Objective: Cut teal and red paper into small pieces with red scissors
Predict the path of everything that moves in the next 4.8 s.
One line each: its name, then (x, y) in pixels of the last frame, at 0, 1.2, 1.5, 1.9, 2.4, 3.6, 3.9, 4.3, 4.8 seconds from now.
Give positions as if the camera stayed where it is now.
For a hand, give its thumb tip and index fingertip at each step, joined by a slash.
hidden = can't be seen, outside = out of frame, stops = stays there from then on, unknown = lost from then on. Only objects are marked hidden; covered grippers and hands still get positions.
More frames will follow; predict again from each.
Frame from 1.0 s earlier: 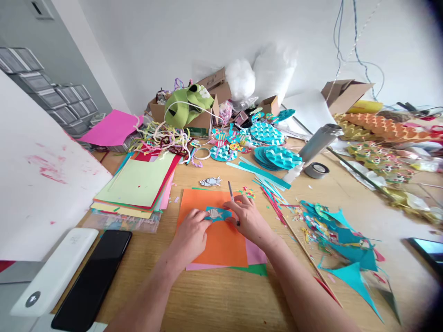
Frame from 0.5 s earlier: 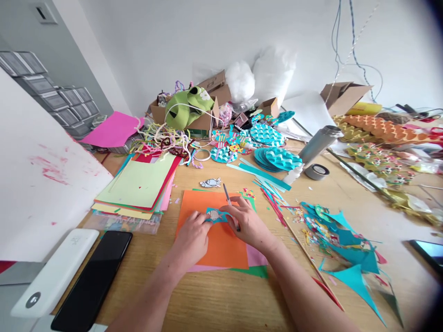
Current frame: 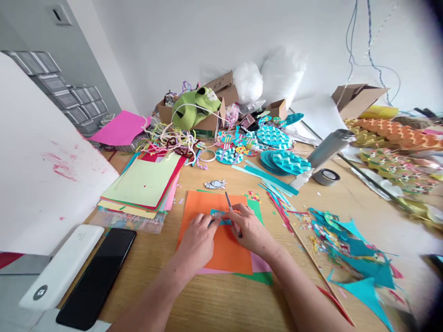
pen: (230, 207) (242, 202) (236, 204) (230, 203) (225, 196) (223, 198) (224, 198) stops
small teal paper piece: (221, 218) (224, 218) (223, 217) (221, 217) (213, 216) (212, 218) (212, 218) (214, 214) (215, 213)
left hand: (208, 234)/(224, 218) (226, 236)/(224, 220) (226, 236)/(224, 223) (225, 236)/(224, 223) stops
right hand: (234, 225)/(223, 218) (241, 196)/(242, 202) (231, 199)/(231, 205) (224, 202)/(225, 203) (220, 201)/(219, 207) (218, 203)/(217, 208) (220, 202)/(219, 207) stops

